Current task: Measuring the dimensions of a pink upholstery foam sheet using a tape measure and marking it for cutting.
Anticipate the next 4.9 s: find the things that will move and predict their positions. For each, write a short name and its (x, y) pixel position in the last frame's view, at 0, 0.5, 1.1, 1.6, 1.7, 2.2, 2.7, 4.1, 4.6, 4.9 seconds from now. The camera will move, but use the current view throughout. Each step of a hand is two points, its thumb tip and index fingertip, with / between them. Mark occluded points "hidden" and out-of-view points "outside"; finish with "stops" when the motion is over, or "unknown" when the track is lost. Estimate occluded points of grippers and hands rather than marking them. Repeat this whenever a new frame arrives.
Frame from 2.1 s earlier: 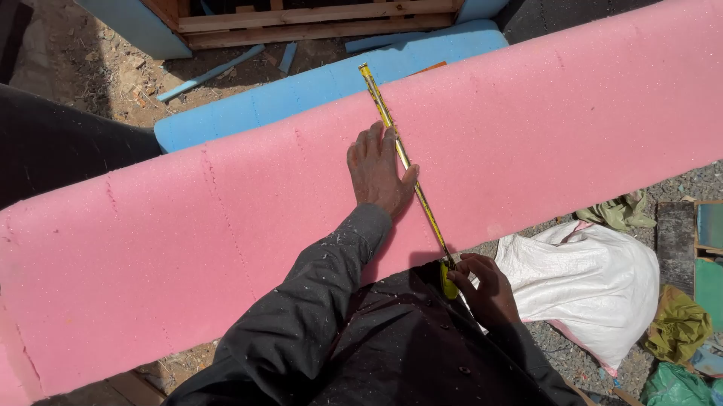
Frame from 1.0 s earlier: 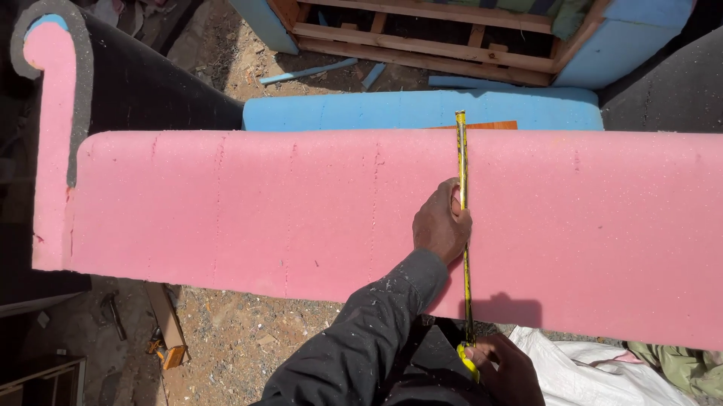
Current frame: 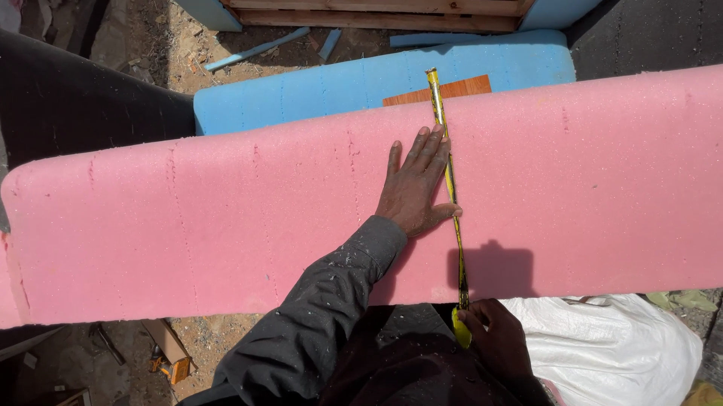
left hand: (467, 211)/(447, 141) (464, 212)/(453, 154) (462, 190)/(446, 152) (450, 142)/(449, 101) (443, 131)/(454, 98) (442, 125)/(451, 93) (457, 161)/(448, 97) (456, 252)/(452, 161) (453, 246)/(450, 160) (453, 247)/(449, 160)
right hand: (461, 313)/(470, 324) (459, 323)/(468, 334) (458, 315)/(468, 328) (458, 323)/(475, 332) (459, 322)/(476, 332) (461, 318)/(482, 328) (460, 316)/(479, 329) (473, 133)/(469, 127) (453, 122)/(452, 119) (456, 146)/(454, 144)

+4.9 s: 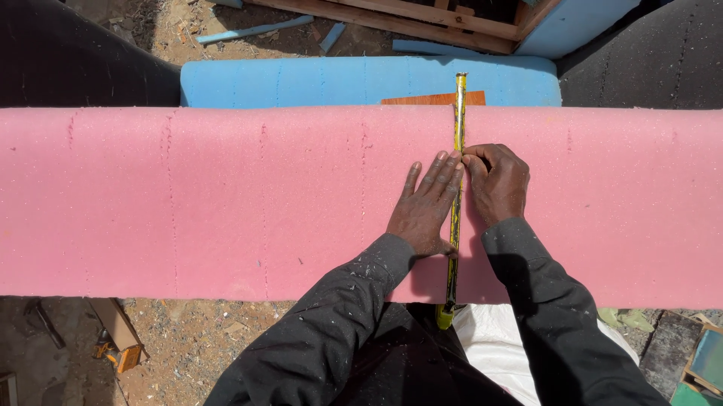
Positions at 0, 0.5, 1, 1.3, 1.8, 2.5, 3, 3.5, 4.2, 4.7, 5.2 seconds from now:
yellow tape measure: (456, 210) (455, 210) (455, 211) (456, 210) (453, 212) (464, 223) (561, 259) (571, 234) (552, 218) (545, 213) (547, 212)
left hand: (452, 251)/(462, 167) (453, 256)/(461, 169) (453, 256)/(461, 169) (461, 212)/(462, 165) (460, 201)/(455, 151) (471, 166)/(456, 168) (559, 211)/(539, 192) (563, 172)/(554, 143) (562, 201)/(569, 149) (555, 241)/(571, 151) (554, 242)/(571, 151)
right hand: (469, 154)/(467, 152) (460, 248)/(460, 245) (452, 339)/(456, 330) (444, 318)/(457, 312) (442, 315)/(448, 315) (483, 331)/(479, 335) (594, 355)/(591, 362) (584, 340)/(583, 350) (549, 319)/(545, 324) (531, 311)/(527, 316) (539, 313)/(537, 309)

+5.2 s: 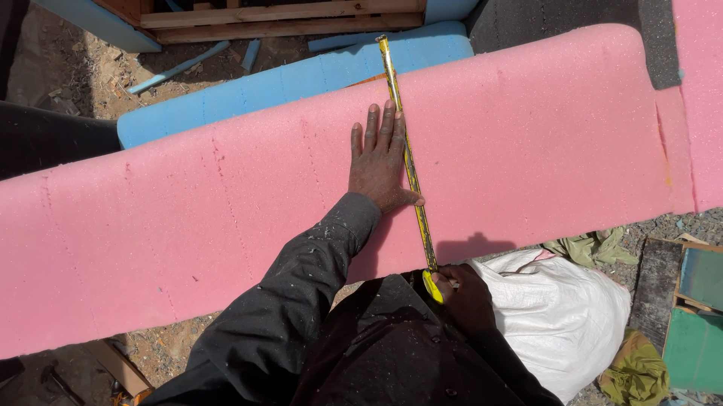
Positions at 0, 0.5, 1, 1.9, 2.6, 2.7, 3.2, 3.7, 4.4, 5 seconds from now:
yellow tape measure: (412, 177) (415, 176) (411, 168) (410, 171) (414, 175) (414, 174) (414, 175) (415, 175) (454, 180) (545, 166)
left hand: (422, 204)/(402, 115) (426, 205)/(404, 117) (422, 203)/(401, 114) (420, 205)/(400, 116) (424, 206)/(401, 116) (425, 204)/(402, 114) (426, 203)/(401, 114) (426, 203)/(401, 115) (443, 143)/(419, 134) (530, 120)/(521, 143)
right hand: (435, 275)/(438, 271) (452, 155)/(443, 146) (415, 89)/(408, 79) (411, 143)/(412, 137) (437, 257)/(435, 252) (444, 269)/(442, 266) (458, 275)/(446, 273) (434, 275)/(439, 271) (475, 276)/(492, 289) (553, 264)/(573, 274)

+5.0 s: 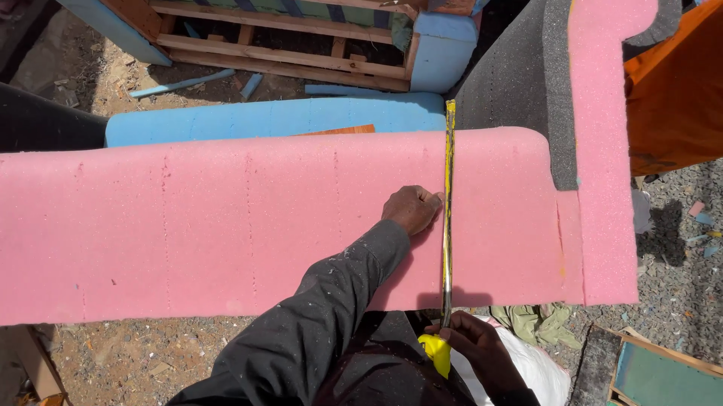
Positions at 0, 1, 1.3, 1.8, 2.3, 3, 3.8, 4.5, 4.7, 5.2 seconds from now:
yellow tape measure: (447, 237) (429, 226) (427, 222) (425, 215) (425, 213) (423, 214) (423, 207) (425, 202) stops
left hand: (442, 194)/(432, 213) (422, 167)/(415, 173) (427, 172)/(412, 158) (427, 178)/(418, 154) (438, 213)/(427, 157) (428, 245)/(426, 161) (432, 246)/(426, 160) stops
right hand: (440, 330)/(456, 342) (435, 312)/(445, 329) (431, 309)/(449, 324) (426, 295)/(441, 312) (424, 291)/(437, 314) (427, 310)/(432, 319) (437, 323)/(441, 312) (449, 164)/(446, 154) (440, 151)/(438, 141) (433, 150)/(431, 143)

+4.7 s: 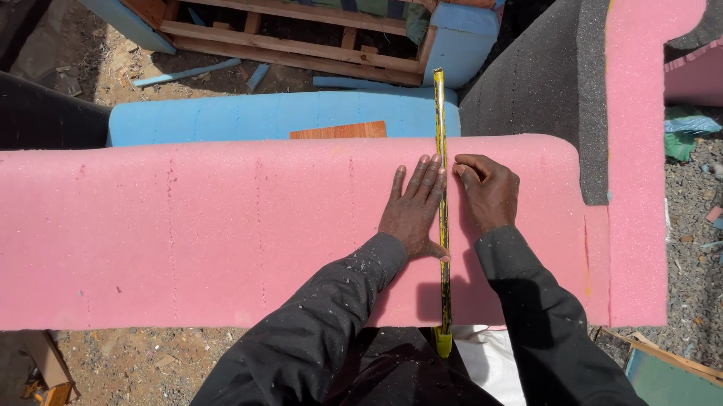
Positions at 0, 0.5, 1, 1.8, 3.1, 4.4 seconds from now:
yellow tape measure: (444, 217) (444, 214) (444, 215) (443, 218) (465, 229) (533, 232)
left hand: (449, 260)/(446, 170) (449, 259)/(446, 170) (447, 259)/(446, 171) (448, 263)/(443, 171) (469, 170)/(476, 148) (514, 157)/(533, 144)
right hand: (461, 166)/(459, 155) (453, 163)/(451, 155) (450, 204)/(448, 198) (458, 333)/(453, 327) (459, 349)/(467, 359) (539, 338)/(555, 354)

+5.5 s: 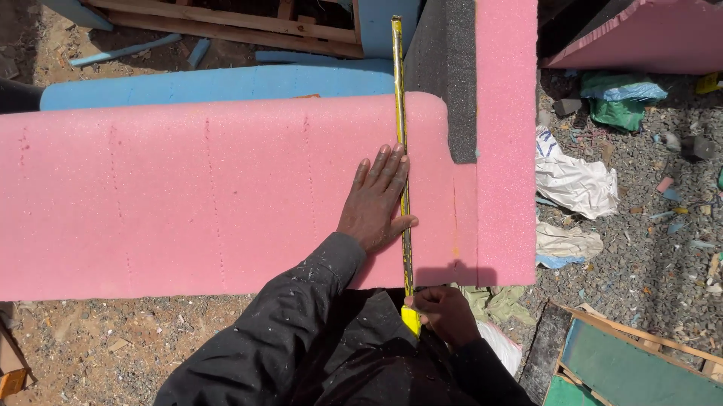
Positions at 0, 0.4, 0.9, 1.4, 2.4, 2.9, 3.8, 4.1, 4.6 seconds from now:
yellow tape measure: (404, 186) (405, 189) (406, 174) (405, 176) (405, 170) stops
left hand: (421, 221)/(408, 160) (417, 256)/(408, 161) (412, 251)/(408, 159) (413, 251)/(408, 159) (412, 247)/(408, 156) (409, 243)/(409, 156) (412, 244)/(408, 154) stops
right hand: (407, 298)/(413, 306) (407, 296)/(416, 307) (411, 302)/(411, 301) (438, 241)/(435, 231) (401, 88)/(411, 96) (414, 80)/(415, 80) (418, 115)/(414, 106) (418, 134)/(412, 126) (422, 239)/(416, 232)

